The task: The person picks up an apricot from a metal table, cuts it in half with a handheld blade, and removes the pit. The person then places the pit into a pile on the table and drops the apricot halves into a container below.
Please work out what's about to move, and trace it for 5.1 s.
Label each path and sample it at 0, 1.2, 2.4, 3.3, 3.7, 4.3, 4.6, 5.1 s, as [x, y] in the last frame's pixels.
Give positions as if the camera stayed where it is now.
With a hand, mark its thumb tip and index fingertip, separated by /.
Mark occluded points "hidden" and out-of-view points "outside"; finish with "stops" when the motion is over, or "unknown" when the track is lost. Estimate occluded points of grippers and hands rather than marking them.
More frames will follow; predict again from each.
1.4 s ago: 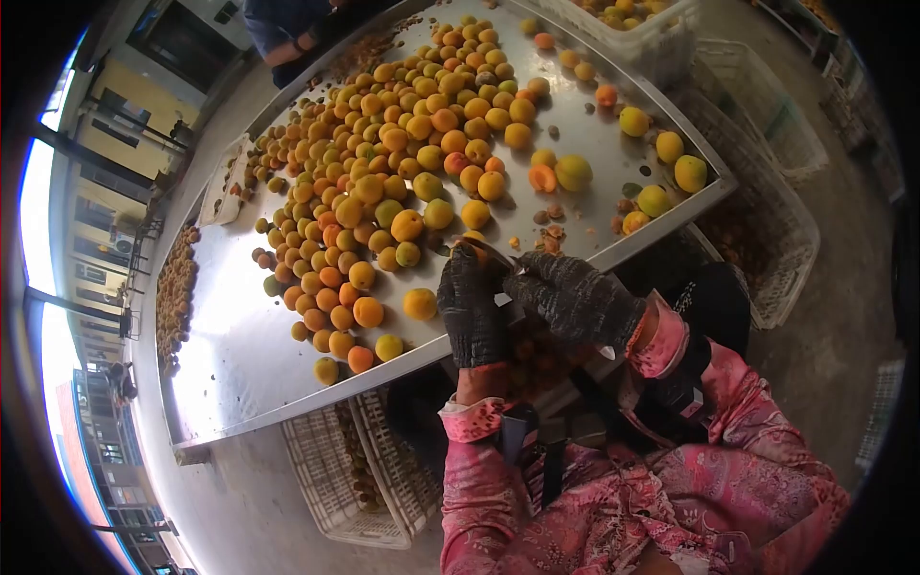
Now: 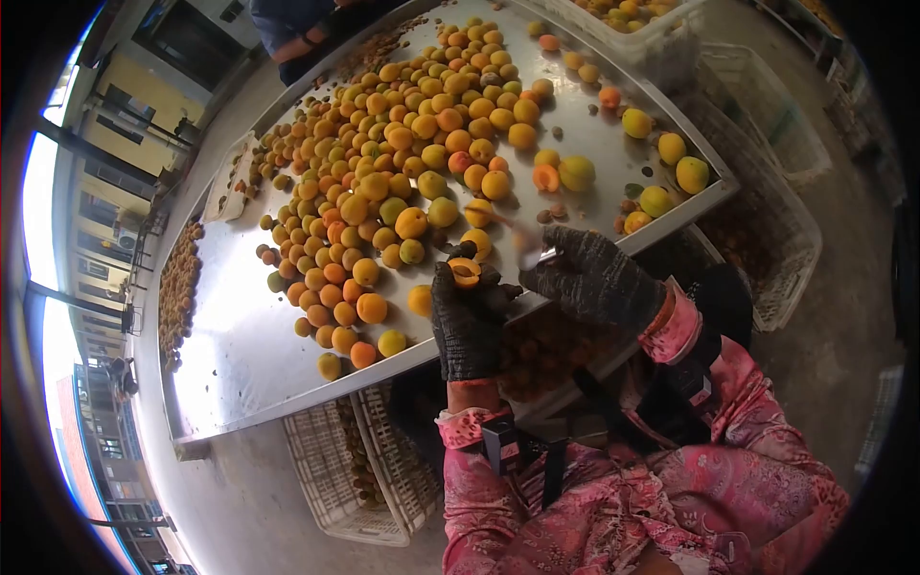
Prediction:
curved knife: [517, 233] [587, 112] [466, 233] [495, 218] [506, 216] [472, 226] [476, 230] [468, 231]
yellow apricot: [420, 300] [420, 300] [420, 300] [421, 300] [404, 280] [459, 262] stops
orange apricot half: [463, 272] hidden [487, 247] hidden hidden hidden hidden hidden
left hand: [436, 262]/[469, 249] [538, 239]/[529, 244] [494, 239]/[487, 236] [434, 294]/[406, 279] [436, 292]/[421, 268] [451, 267]/[450, 242] [469, 275]/[444, 240] [479, 273]/[448, 243]
right hand: [527, 290]/[523, 259] [530, 148]/[533, 136] [502, 246]/[496, 222] [514, 245]/[509, 209] [518, 239]/[517, 210] [519, 276]/[497, 254] [507, 271]/[497, 259] [502, 272]/[493, 255]

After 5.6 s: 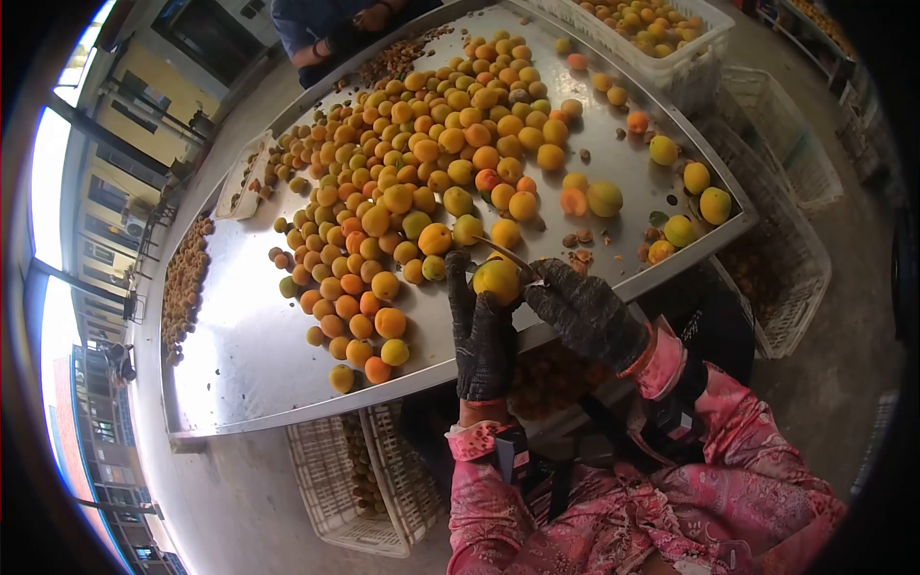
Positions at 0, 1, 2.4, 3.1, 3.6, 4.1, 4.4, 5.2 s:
curved knife: [509, 256] [499, 281] [504, 260] [515, 265] [512, 267] [505, 278] [509, 286] [511, 308]
yellow apricot: [497, 282] [496, 287] [497, 274] [508, 275] [508, 289] [504, 298] [512, 305] [517, 327]
left hand: [499, 293]/[466, 260] [507, 298]/[484, 265] [480, 281]/[501, 269] [484, 278]/[509, 266] [489, 287]/[512, 278] [483, 300]/[505, 285] [507, 313]/[509, 287] [515, 338]/[514, 299]
right hand: [548, 309]/[531, 289] [534, 336]/[517, 311] [546, 335]/[528, 302] [551, 338]/[535, 304] [552, 346]/[534, 312] [549, 351]/[530, 325] [555, 358]/[540, 328] [567, 364]/[549, 341]

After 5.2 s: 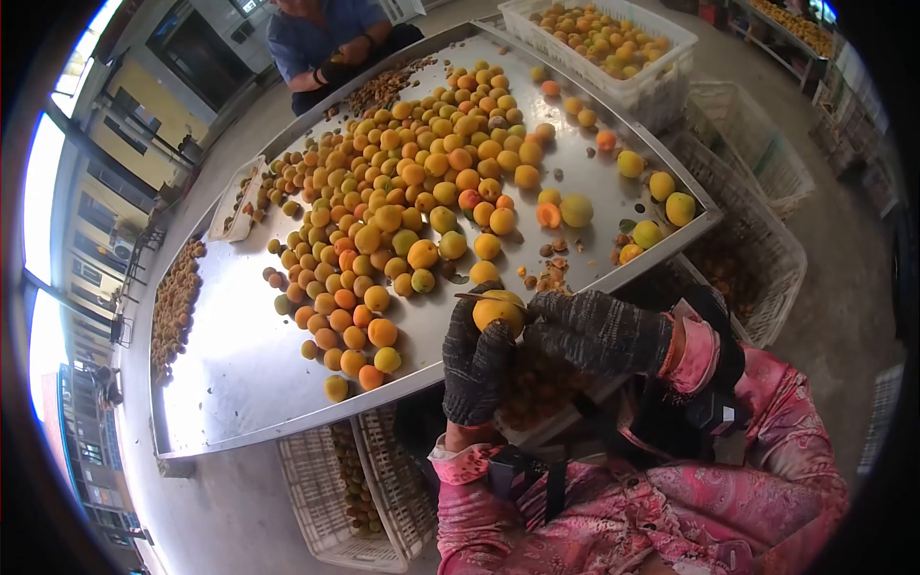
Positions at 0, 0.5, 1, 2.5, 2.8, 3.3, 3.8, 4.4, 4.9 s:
curved knife: [493, 298] [493, 298] [498, 297] [511, 342] [512, 340] [517, 338] [517, 333] [516, 331] [516, 343]
yellow apricot: [499, 312] [498, 315] [487, 306] [520, 349] [516, 346] [524, 343] stops
left hand: [497, 320]/[496, 291] [493, 320]/[493, 297] [453, 297]/[490, 283] [555, 370]/[525, 318] [542, 359]/[512, 322] [551, 363]/[526, 321] [530, 351]/[528, 320] [544, 344]/[515, 316] [547, 345]/[523, 314]
right hand: [545, 344]/[528, 326] [535, 361]/[514, 339] [536, 359]/[512, 334] [574, 377]/[550, 357] [567, 373]/[543, 350] [572, 375]/[550, 341] [573, 365]/[547, 339] [574, 368]/[545, 341] [573, 369]/[546, 349]

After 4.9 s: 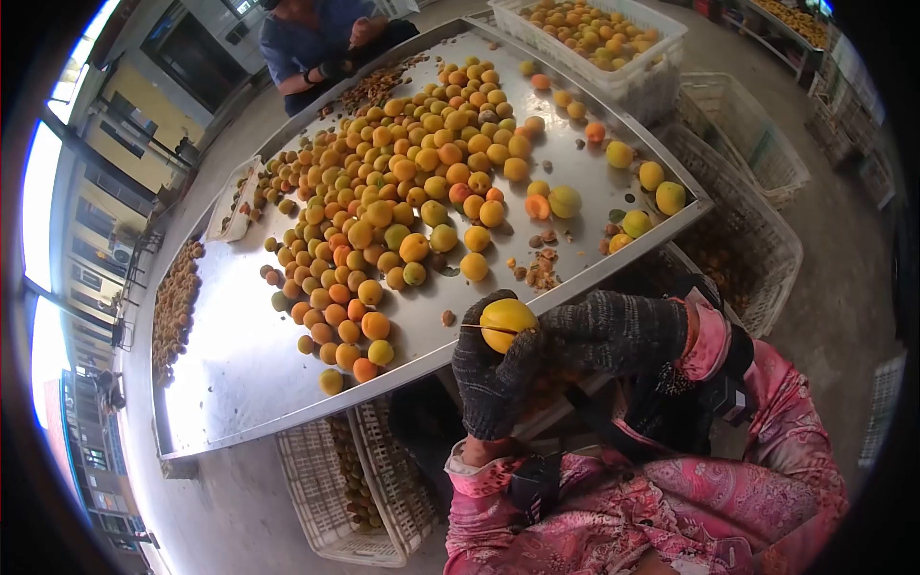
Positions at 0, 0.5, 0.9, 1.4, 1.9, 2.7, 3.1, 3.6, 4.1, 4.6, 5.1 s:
curved knife: [500, 331] [511, 315] [494, 317] [508, 307] [488, 296] [479, 293] [497, 301] [485, 308] [492, 302] [483, 307] [483, 292]
yellow apricot: [507, 325] [490, 308] [497, 314] [500, 305] [490, 302] [484, 297] [486, 296] [488, 305] [481, 295] [486, 306] [489, 294]
left hand: [530, 332]/[506, 302] [460, 304]/[495, 306] [507, 323]/[498, 308] [479, 299]/[500, 295] [485, 300]/[501, 294] [485, 292]/[488, 287] [463, 288]/[482, 285] [478, 301]/[496, 305] [454, 295]/[483, 285] [483, 310]/[490, 291] [497, 295]/[496, 282]
right hand: [557, 356]/[531, 337] [546, 347]/[539, 324] [539, 349]/[517, 328] [537, 338]/[523, 309] [532, 336]/[516, 307] [525, 338]/[510, 312] [526, 331]/[518, 312] [528, 339]/[505, 319] [519, 334]/[507, 305] [531, 341]/[505, 315] [532, 341]/[517, 311]

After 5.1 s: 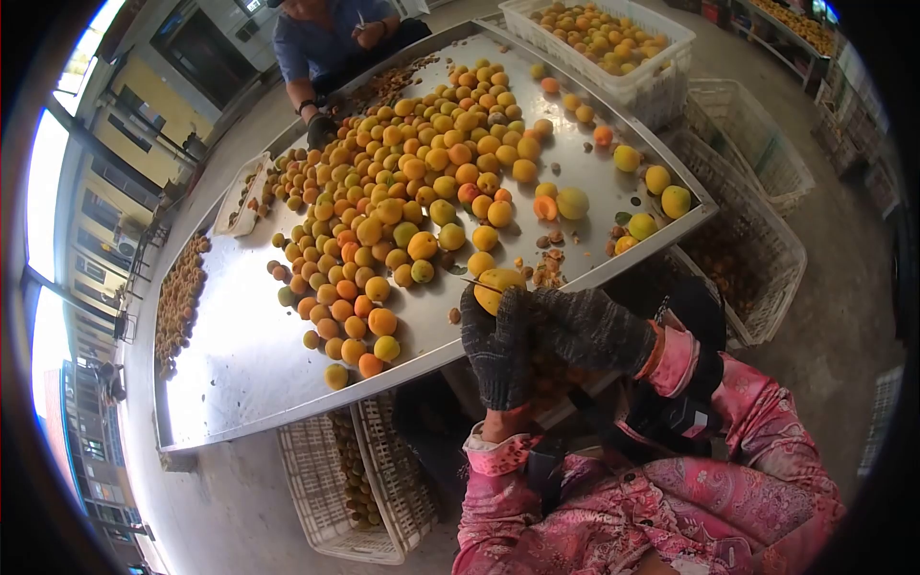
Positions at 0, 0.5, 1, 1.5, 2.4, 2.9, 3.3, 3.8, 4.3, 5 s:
curved knife: [492, 287] [487, 279] [527, 252] [487, 294] [472, 287] [478, 293] [484, 290] [471, 280] [469, 281] [516, 267]
yellow apricot: [497, 290] [494, 282] [461, 288] [457, 284] [469, 284] [477, 287] [480, 285] [480, 279] [482, 283] [482, 290]
left hand: [506, 291]/[504, 278] [495, 284]/[499, 277] [434, 277]/[460, 271] [427, 276]/[464, 278] [465, 284]/[476, 284] [481, 303]/[477, 282] [458, 278]/[478, 278] [457, 274]/[478, 277] [464, 278]/[477, 279] [464, 283]/[478, 281]
right hand: [538, 337]/[525, 308] [538, 333]/[520, 311] [557, 286]/[546, 271] [529, 331]/[520, 314] [506, 318]/[495, 306] [508, 327]/[494, 318] [504, 316]/[509, 303] [500, 312]/[499, 297] [497, 316]/[496, 298] [529, 291]/[516, 261]

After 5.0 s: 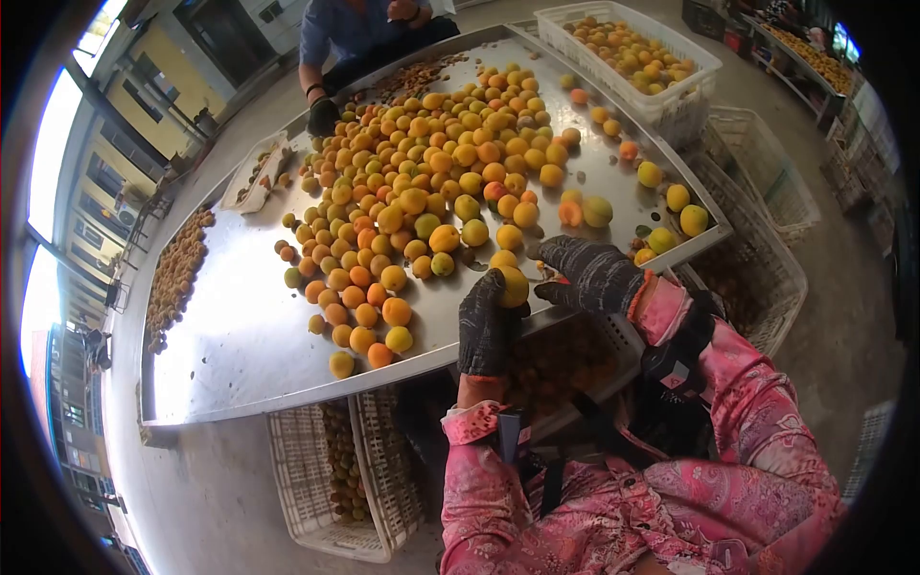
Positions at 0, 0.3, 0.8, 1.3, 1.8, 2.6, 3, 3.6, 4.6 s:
curved knife: [543, 267] [580, 263] [582, 251] [579, 251] [586, 253] [576, 262] [584, 267] [541, 326] [520, 281]
yellow apricot: [510, 286] [524, 295] [511, 293] [505, 288] [513, 289] [509, 294] [532, 299] [590, 339] [465, 251]
yellow apricot half: hidden hidden hidden hidden hidden hidden [478, 306] [552, 377] hidden
left hand: [495, 277]/[506, 277] [527, 314]/[520, 276] [525, 312]/[503, 268] [515, 300]/[500, 265] [516, 298]/[515, 270] [476, 264]/[497, 259] [441, 292]/[485, 286] [542, 375]/[534, 343] [433, 253]/[467, 240]
right hand: [555, 292]/[544, 261] [531, 314]/[510, 269] [508, 314]/[500, 268] [495, 311]/[493, 268] [514, 313]/[505, 270] [492, 310]/[499, 265] [532, 306]/[520, 281] [585, 355]/[569, 308] [505, 247]/[496, 224]

